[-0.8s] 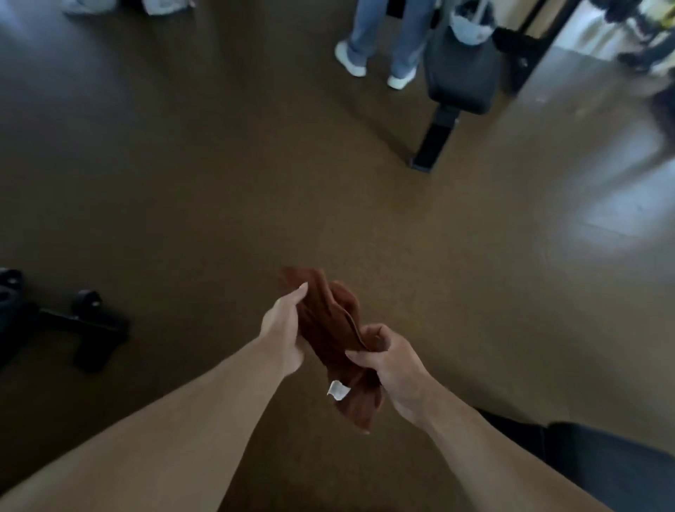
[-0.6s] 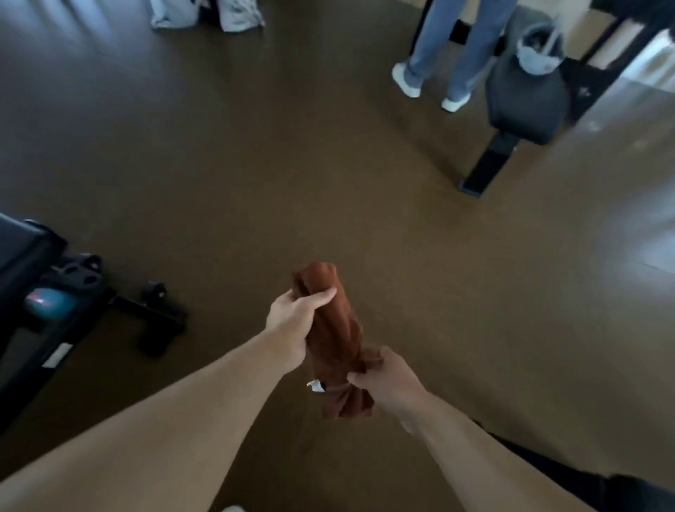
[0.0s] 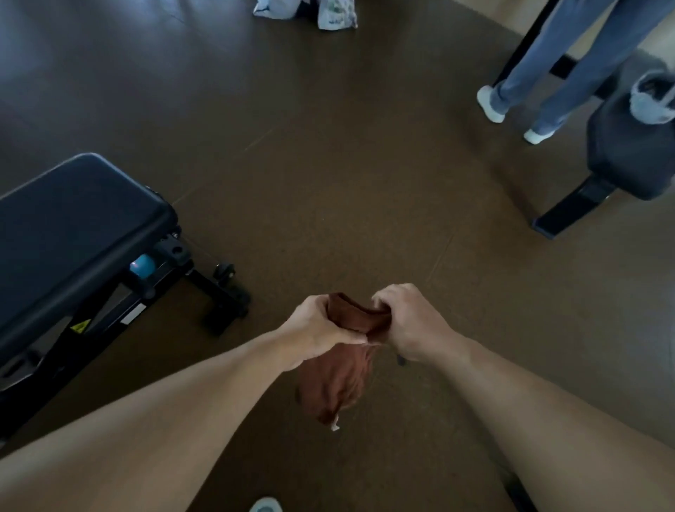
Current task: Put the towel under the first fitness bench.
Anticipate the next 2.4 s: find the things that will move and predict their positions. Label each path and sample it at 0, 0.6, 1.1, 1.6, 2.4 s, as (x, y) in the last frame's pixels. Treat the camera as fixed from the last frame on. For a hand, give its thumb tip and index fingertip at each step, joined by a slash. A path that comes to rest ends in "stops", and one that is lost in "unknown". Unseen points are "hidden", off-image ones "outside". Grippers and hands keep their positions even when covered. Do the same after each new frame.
reddish-brown towel: (340, 357) (336, 328) (362, 311) (253, 310) (218, 308)
left hand: (366, 345)/(358, 315) (340, 354)/(331, 350) (342, 280)/(342, 287) (250, 274)/(253, 286) (205, 309)/(198, 305)
right hand: (359, 338)/(381, 323) (347, 317)/(356, 306) (380, 283)/(367, 309) (252, 328)/(267, 300) (228, 312)/(229, 305)

